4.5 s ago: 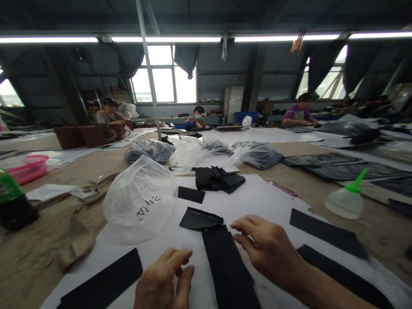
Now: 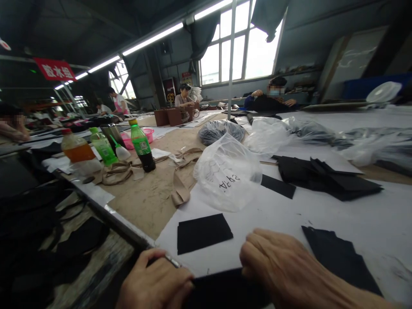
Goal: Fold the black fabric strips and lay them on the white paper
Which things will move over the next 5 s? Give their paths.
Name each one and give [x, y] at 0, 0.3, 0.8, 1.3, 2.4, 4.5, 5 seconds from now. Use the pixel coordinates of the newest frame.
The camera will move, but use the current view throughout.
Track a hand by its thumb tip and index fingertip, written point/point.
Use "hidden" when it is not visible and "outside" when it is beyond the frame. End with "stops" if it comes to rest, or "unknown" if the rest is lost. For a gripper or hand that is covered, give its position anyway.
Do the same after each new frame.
black fabric strip: [222, 289] [205, 240] [198, 231] [198, 233] [199, 229] [238, 234] [238, 234]
stack of black fabric strips: [338, 260] [338, 260] [338, 260] [338, 260] [338, 260] [338, 260] [358, 295]
left hand: [183, 277]/[191, 278] [182, 232]/[184, 238] [178, 227]/[182, 224] [178, 226]/[179, 230] [182, 222]/[187, 222] unknown
right hand: [254, 256]/[250, 276] [223, 224]/[220, 226] [217, 217]/[213, 220] [218, 219]/[212, 218] [216, 220]/[212, 223] [329, 222]/[311, 211] outside

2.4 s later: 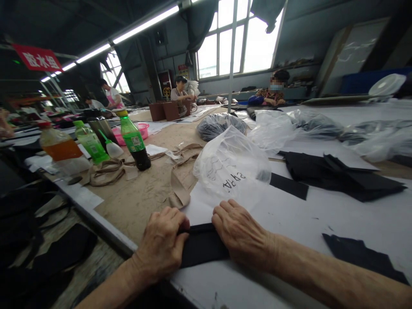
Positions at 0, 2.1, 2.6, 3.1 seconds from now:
black fabric strip: [203, 245] [262, 262] stops
stack of black fabric strips: [362, 257] [362, 257] outside outside
right hand: [222, 228]/[217, 231] [383, 242]/[354, 225] unknown

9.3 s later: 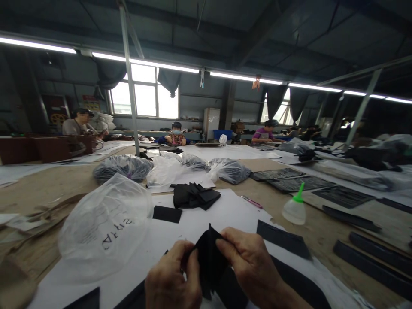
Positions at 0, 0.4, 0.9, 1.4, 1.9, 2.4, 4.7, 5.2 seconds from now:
black fabric strip: [203, 257] [146, 229] [169, 232] [173, 242] [175, 263] [186, 267] [236, 197] [227, 206]
black fabric strip: [218, 253] [243, 205] [216, 212] [212, 218] [212, 222] stops
left hand: [185, 245]/[186, 244] [120, 224]/[114, 225] [150, 221]/[151, 219] [157, 237]/[155, 235] [161, 255]/[162, 258] [183, 271]/[178, 272] unknown
right hand: [224, 231]/[232, 247] [259, 196]/[259, 196] [227, 200]/[226, 202] [198, 226]/[192, 223] [197, 269]/[181, 271] [190, 269]/[202, 274] [242, 188]/[243, 189] outside/[197, 271]

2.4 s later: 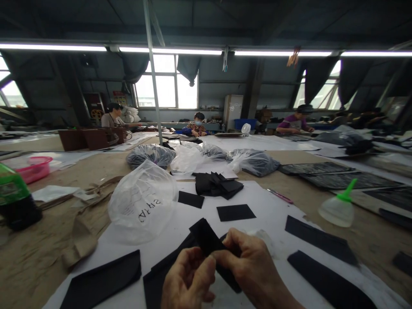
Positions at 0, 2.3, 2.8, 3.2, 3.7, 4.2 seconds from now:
stack of black fabric strips: [164, 276] [164, 276] [164, 276] [164, 276] [164, 276] [176, 263]
black fabric strip: [212, 249] [263, 191] [253, 199] stops
black fabric strip: hidden hidden hidden [224, 240] [198, 215] [198, 215]
right hand: [218, 251]/[230, 258] [272, 181]/[272, 182] [234, 290]/[224, 254] [244, 242]/[232, 233] [203, 242]/[195, 246] [182, 300]/[169, 286]

